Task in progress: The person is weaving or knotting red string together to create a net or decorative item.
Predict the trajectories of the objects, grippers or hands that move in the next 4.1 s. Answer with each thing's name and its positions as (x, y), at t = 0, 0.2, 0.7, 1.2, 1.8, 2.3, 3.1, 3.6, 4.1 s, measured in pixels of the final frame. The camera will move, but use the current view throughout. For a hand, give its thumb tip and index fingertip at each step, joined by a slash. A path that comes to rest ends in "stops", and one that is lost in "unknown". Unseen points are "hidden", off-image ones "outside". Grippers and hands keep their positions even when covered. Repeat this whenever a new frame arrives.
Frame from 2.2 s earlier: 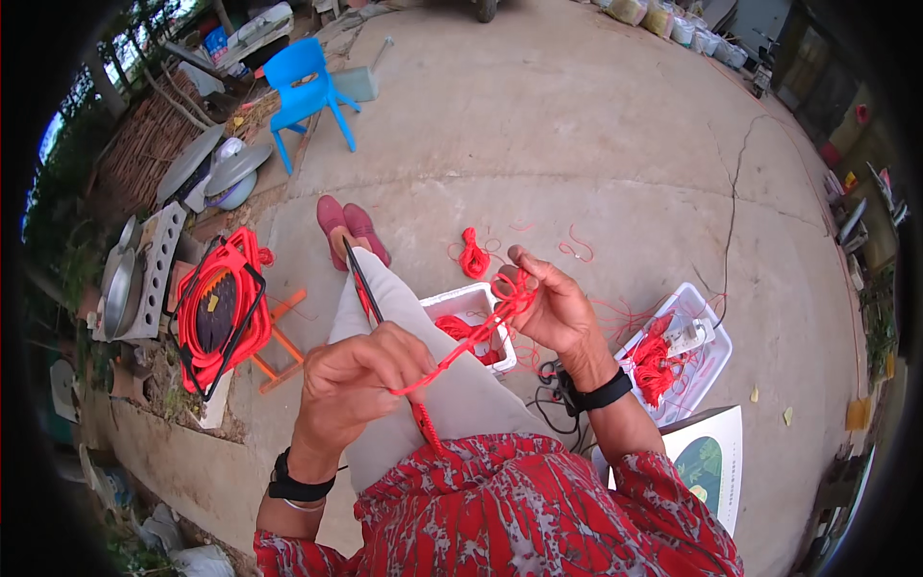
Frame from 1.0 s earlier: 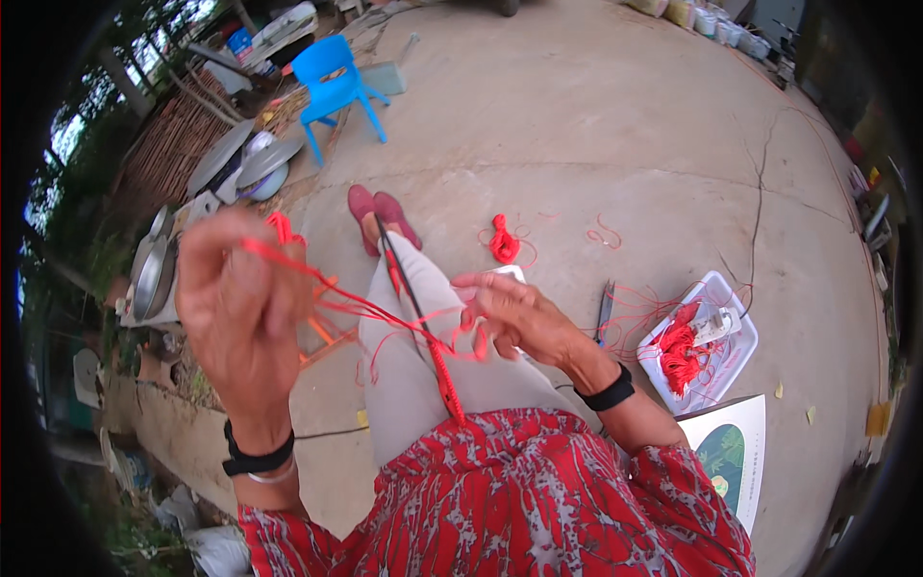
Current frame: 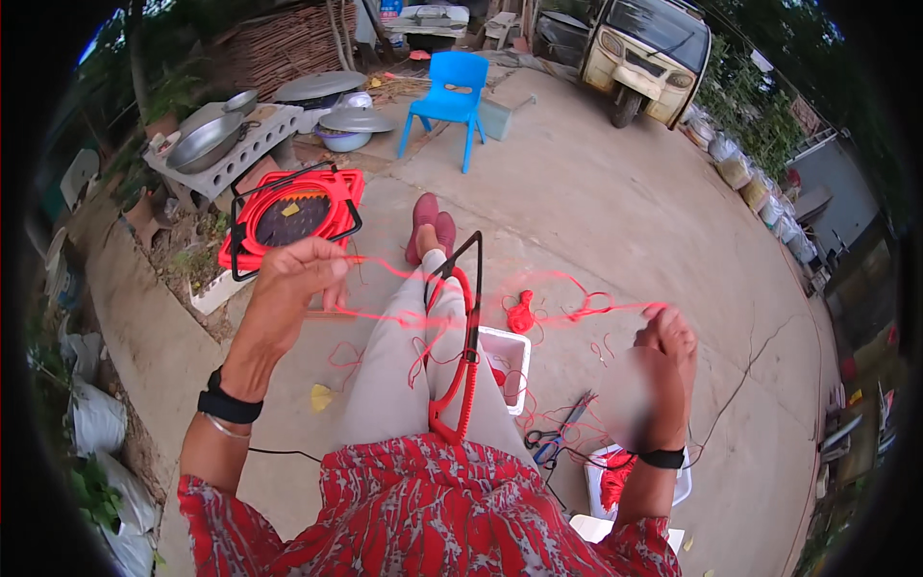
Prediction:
tangled red string: (490, 303) (500, 295) (486, 339) (467, 399) (425, 407) (553, 391) (562, 387) (570, 390) (576, 402)
left hand: (333, 252)/(338, 253) (322, 261)/(328, 263) (229, 330)/(239, 329) (273, 373)/(286, 372) (305, 283)/(332, 276) (546, 394)/(537, 389) (550, 376)/(554, 374) (556, 386)/(554, 388) (551, 369)/(550, 380)
right hand: (665, 310)/(643, 316) (693, 289)/(672, 292) (760, 315)/(747, 309) (668, 403)/(668, 397) (480, 420)/(477, 406) (558, 399)/(543, 397) (576, 392)/(570, 389) (592, 382)/(587, 382) (593, 403)/(587, 408)

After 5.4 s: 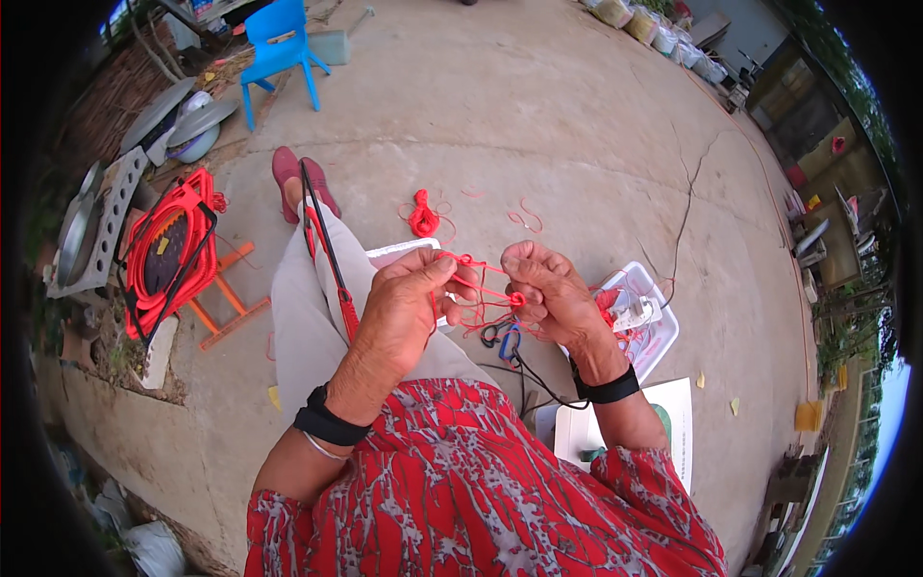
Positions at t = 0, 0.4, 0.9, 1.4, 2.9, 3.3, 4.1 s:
tangled red string: (487, 291) (484, 281) (469, 277) (463, 280) (403, 324) (435, 308) (404, 321)
left hand: (451, 260)/(460, 264) (443, 262)/(452, 274) (432, 263)/(441, 280) (408, 285)/(428, 309) (214, 348)/(218, 344) (435, 320)/(431, 308) (143, 383)/(130, 363)
right hand: (515, 262)/(505, 260) (544, 255)/(530, 236) (512, 253)/(507, 242) (518, 245)/(506, 263) (494, 253)/(489, 274) (455, 288)/(455, 310) (516, 266)/(511, 283)

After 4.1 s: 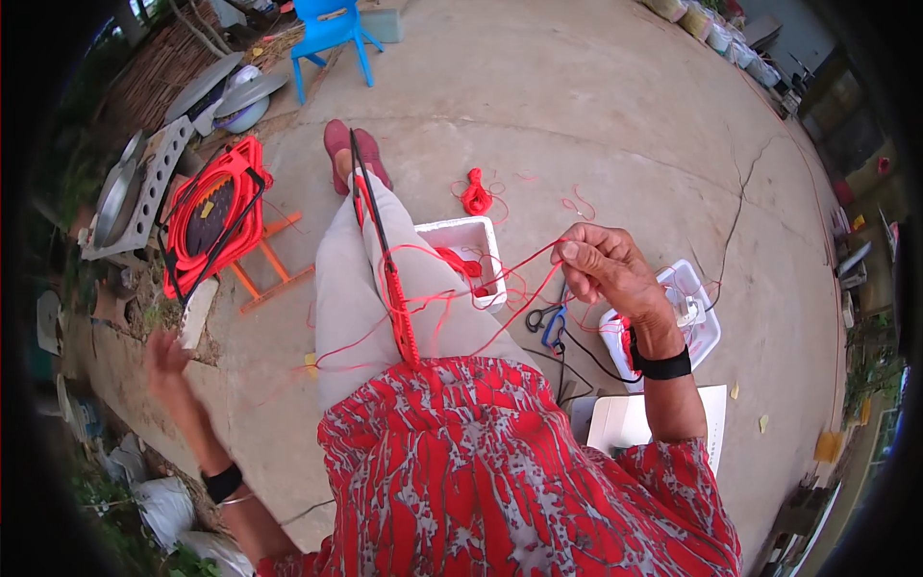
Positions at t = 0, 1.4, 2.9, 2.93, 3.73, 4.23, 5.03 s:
tangled red string: (447, 296) (481, 298) (435, 290) (431, 291) (416, 301) (445, 319) (441, 299)
left hand: (171, 347)/(159, 327) (470, 325)/(481, 329) (152, 393)/(149, 374) (178, 377)/(179, 361) (141, 435)/(133, 425) (389, 365)/(398, 356) (191, 409)/(188, 398)
right hand: (567, 246)/(559, 264) (526, 278)/(518, 299) (545, 248)/(541, 266) (532, 253)/(528, 271) (529, 258)/(526, 273) (499, 286)/(497, 300) (611, 246)/(606, 256)

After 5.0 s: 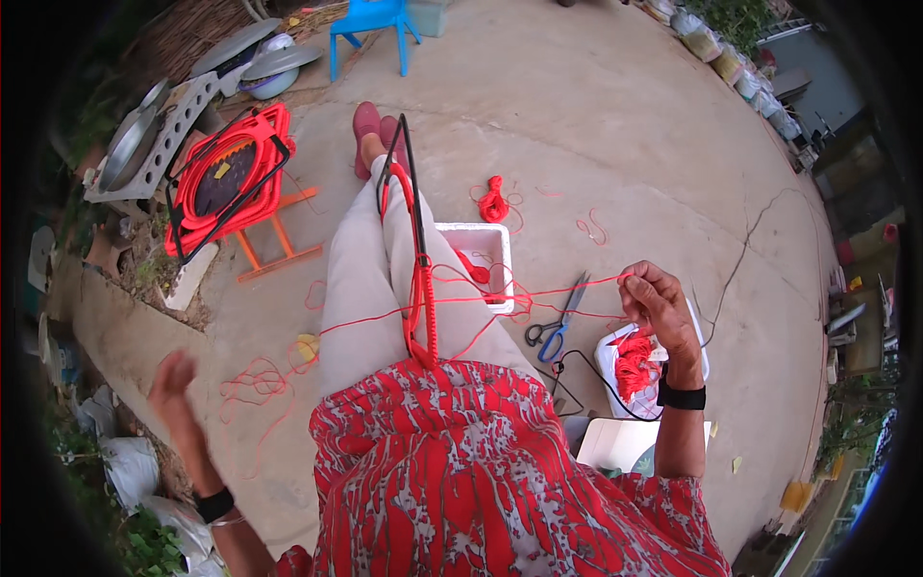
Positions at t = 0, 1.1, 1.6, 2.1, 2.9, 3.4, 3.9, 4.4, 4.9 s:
tangled red string: (461, 300) (552, 250) (603, 275) (536, 242) (556, 305) (602, 282) (588, 277) (576, 266) (565, 262)
left hand: (179, 370)/(176, 358) (460, 238)/(454, 244) (587, 306)/(585, 319) (370, 158)/(391, 181) (154, 345)/(152, 330) (582, 286)/(583, 272) (581, 274)/(577, 279) (566, 264)/(561, 264) (553, 272)/(556, 268)
right hand: (634, 277)/(627, 285) (725, 246)/(711, 267) (749, 218)/(734, 239) (726, 248)/(712, 239) (693, 256)/(684, 244) (625, 290)/(621, 264) (605, 281)/(601, 260) (581, 277)/(582, 265) (574, 241)/(576, 243)

